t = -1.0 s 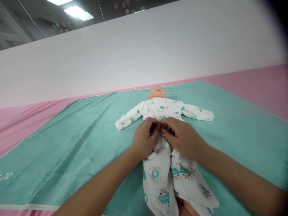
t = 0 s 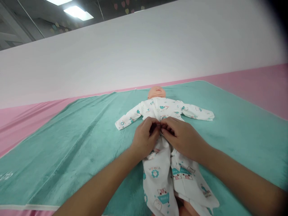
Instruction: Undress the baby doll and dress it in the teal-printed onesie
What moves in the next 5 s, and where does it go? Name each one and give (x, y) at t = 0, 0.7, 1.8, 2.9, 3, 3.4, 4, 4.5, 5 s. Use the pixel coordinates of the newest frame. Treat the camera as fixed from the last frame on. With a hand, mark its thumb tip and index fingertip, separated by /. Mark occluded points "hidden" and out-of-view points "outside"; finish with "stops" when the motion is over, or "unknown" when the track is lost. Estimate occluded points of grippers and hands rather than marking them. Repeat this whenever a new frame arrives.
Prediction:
right hand: (165, 129)/(161, 130) (165, 129)/(161, 130) (165, 129)/(161, 130) (165, 130)/(162, 132) (165, 130)/(162, 132) (165, 131)/(163, 133) (165, 131)/(163, 133) (165, 131)/(163, 133) (166, 131)/(165, 134)

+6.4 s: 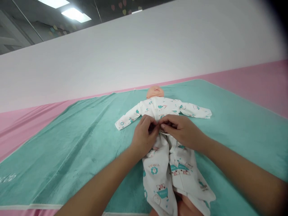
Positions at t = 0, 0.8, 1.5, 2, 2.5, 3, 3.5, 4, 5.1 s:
baby doll in white teal-printed outfit: (161, 131) (160, 126) (163, 128) (168, 128) (176, 127) (167, 125) (171, 126) (172, 127) (174, 129)
left hand: (156, 127)/(157, 128) (147, 125)/(149, 125) (167, 153)/(155, 155) outside/(167, 209) (125, 215)/(125, 203) (137, 187)/(137, 181) (166, 203)/(156, 185) outside/(136, 214) outside
right hand: (165, 126)/(160, 129) (171, 114)/(169, 106) (170, 120)/(185, 127) (187, 106)/(190, 117) (190, 107)/(189, 115) (185, 109)/(184, 118) (183, 111)/(182, 119) (182, 111)/(184, 120) (181, 112)/(185, 121)

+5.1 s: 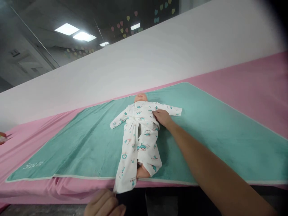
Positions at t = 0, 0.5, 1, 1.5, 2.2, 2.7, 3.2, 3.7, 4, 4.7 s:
right hand: (154, 111)/(157, 118) (154, 111)/(158, 118) (154, 111)/(157, 118) (154, 111)/(157, 119) (154, 112)/(156, 119) (154, 112)/(156, 119) (153, 112)/(156, 119) (153, 112)/(155, 119) (151, 118)/(159, 123) (157, 119)/(154, 118)

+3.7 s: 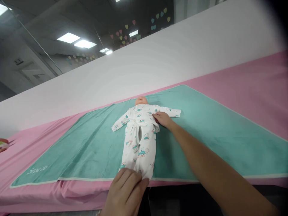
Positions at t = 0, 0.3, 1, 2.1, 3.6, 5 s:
baby doll in white teal-printed outfit: (141, 125) (140, 126) (140, 124) (129, 127) (143, 128) (143, 129)
left hand: (143, 186)/(150, 184) (152, 197)/(154, 200) (127, 133)/(128, 129) (124, 132)/(127, 131) (110, 123)/(110, 125) (111, 125)/(110, 121)
right hand: (153, 114)/(155, 121) (151, 120)/(159, 124) (157, 120)/(154, 120) (133, 126)/(136, 130) (175, 108)/(178, 111) (182, 106)/(181, 104)

